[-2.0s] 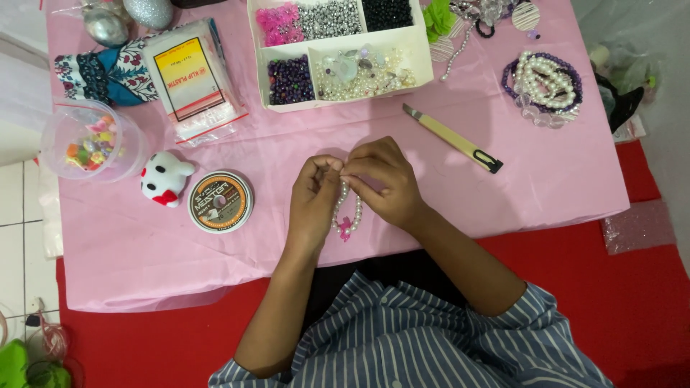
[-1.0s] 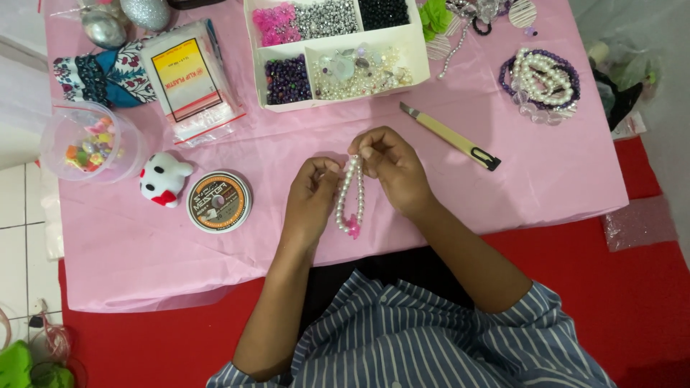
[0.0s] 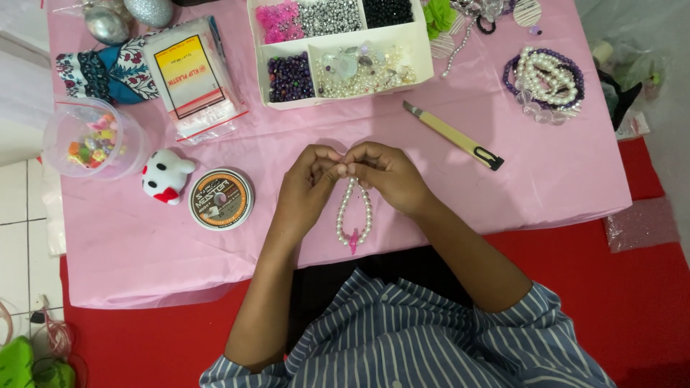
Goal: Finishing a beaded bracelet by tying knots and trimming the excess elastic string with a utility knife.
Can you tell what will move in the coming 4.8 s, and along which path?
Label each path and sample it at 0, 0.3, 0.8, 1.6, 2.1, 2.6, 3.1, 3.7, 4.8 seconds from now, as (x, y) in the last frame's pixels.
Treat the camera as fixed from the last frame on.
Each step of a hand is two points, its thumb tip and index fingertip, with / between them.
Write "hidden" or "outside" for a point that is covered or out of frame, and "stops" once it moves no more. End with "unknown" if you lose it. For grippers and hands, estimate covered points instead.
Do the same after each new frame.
left hand: (342, 168)/(338, 158) (342, 169)/(338, 165) (337, 171)/(336, 170) (338, 177)/(336, 173) (335, 169)/(338, 169) (346, 182)/(350, 181) (331, 180)/(335, 190) (339, 187)/(330, 182) (337, 182)/(331, 179)
right hand: (351, 169)/(346, 164) (353, 168)/(346, 167) (350, 174)/(345, 174) (354, 170)/(350, 168) (350, 170)/(349, 168) (351, 174)/(350, 169) (346, 179)/(342, 177) stops

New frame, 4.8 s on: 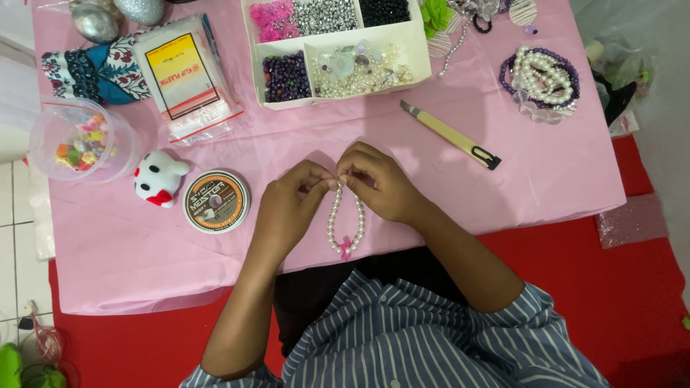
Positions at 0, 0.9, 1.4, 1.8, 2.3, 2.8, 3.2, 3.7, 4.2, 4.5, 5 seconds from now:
white pearl bracelet with pink charm: (346, 221) (342, 208) (344, 205) (349, 202) (349, 205) (356, 190) (355, 191) (360, 192) (368, 179) (381, 173) (381, 178)
left hand: (333, 182)/(327, 179) (323, 171)/(318, 173) (329, 173)/(322, 170) (335, 172)/(333, 166) (334, 167)/(336, 164) (320, 164)/(328, 161) (332, 177)/(342, 164) (336, 172)/(349, 164) (290, 149)/(296, 140) (309, 163)/(309, 152) (359, 159)/(355, 151)
right hand: (342, 179)/(343, 177) (362, 152)/(364, 153) (360, 152)/(359, 153) (370, 143)/(369, 145) (368, 142)/(362, 128) (380, 168)/(369, 164) (390, 158)/(375, 151) (370, 187)/(372, 163) (389, 155)/(378, 158) (399, 155)/(401, 147) (430, 132)/(432, 114)

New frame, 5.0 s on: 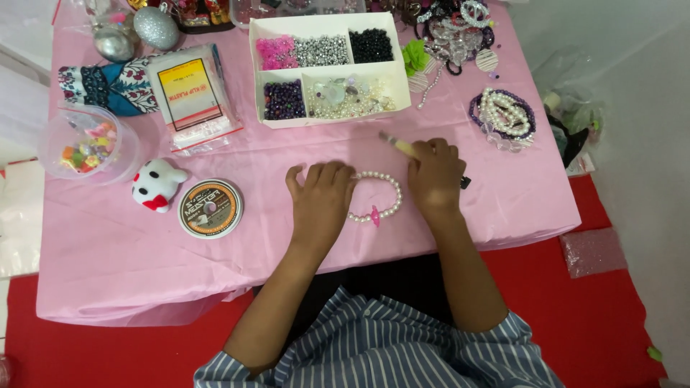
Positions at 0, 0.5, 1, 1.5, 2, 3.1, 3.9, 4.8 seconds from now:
white pearl bracelet with pink charm: (373, 197) (371, 196) (364, 199) (363, 203) (365, 203) (359, 223) (354, 224) (330, 223)
pale yellow utility knife: (425, 160) (421, 169) (404, 199) (394, 192) (401, 201) (403, 208) (398, 198) (385, 214)
left hand: (353, 179)/(351, 172) (345, 172)/(344, 170) (341, 172)/(342, 170) (339, 170)/(336, 166) (349, 187)/(355, 180) (353, 193)/(345, 186) (349, 192)/(357, 195) (348, 190)/(353, 188)
right hand: (414, 163)/(415, 148) (405, 170)/(402, 153) (381, 203)/(364, 167) (370, 195)/(350, 178) (380, 186)/(361, 171) (377, 202)/(354, 184) (373, 202)/(356, 179) (368, 207)/(355, 178)

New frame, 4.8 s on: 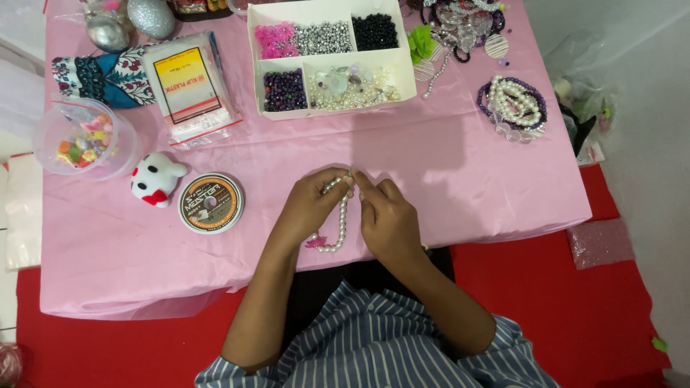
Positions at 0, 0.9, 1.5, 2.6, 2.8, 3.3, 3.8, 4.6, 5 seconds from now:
white pearl bracelet with pink charm: (330, 217) (333, 214) (346, 196) (379, 190) (373, 192) (350, 201) (347, 202) (349, 209) (348, 208)
pale yellow utility knife: (386, 209) (382, 212) (398, 198) (418, 197) (411, 200) (403, 207) (399, 212) (397, 227) (397, 227)
left hand: (349, 183)/(353, 180) (339, 178)/(344, 170) (338, 201)/(338, 192) (335, 183)/(334, 159) (368, 202)/(359, 175) (346, 180)/(351, 173) (344, 181)/(345, 169) (355, 201)/(353, 192) (353, 201)/(349, 189)
right hand: (369, 200)/(356, 171) (347, 202)/(350, 200) (377, 180)/(371, 177) (404, 162)/(390, 164) (397, 163)/(385, 165) (396, 166)/(385, 175) (385, 194)/(367, 186) (381, 202)/(364, 184) (376, 202)/(364, 187)

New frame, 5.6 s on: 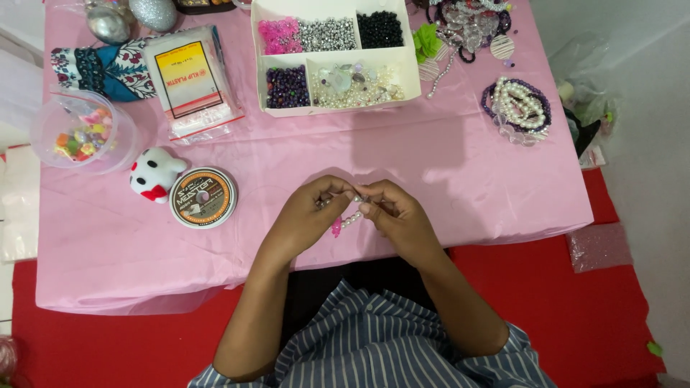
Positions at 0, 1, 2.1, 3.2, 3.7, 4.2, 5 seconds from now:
white pearl bracelet with pink charm: (344, 211) (343, 211) (345, 215) (325, 194) (333, 191) (363, 188) (349, 194)
pale yellow utility knife: (392, 224) (386, 234) (388, 219) (422, 173) stops
left hand: (347, 198)/(353, 194) (348, 196)/(350, 191) (348, 192)/(352, 190) (310, 170)/(311, 160) (323, 174)/(323, 164) (337, 192)/(343, 170) (340, 190)/(352, 197)
right hand: (362, 206)/(355, 193) (362, 209)/(355, 184) (367, 197)/(369, 184) (387, 171)/(380, 154) (389, 177)/(378, 163) (392, 167)/(378, 169) (395, 174)/(389, 168)

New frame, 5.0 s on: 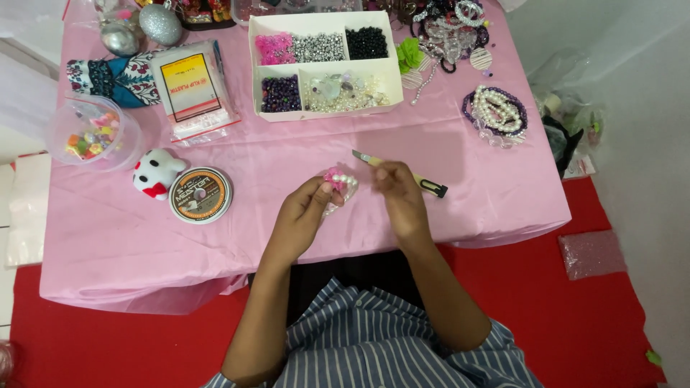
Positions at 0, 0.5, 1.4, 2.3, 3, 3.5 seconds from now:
left hand: (327, 184)/(341, 194) (310, 167)/(337, 183) (299, 173)/(323, 163) (340, 196)/(334, 168) (322, 180)/(339, 171) (325, 180)/(336, 168)
right hand: (381, 174)/(376, 169) (378, 171)/(365, 180) (389, 158)/(367, 176) (375, 172)/(360, 182) (363, 187)/(352, 180) (365, 178)/(352, 183)

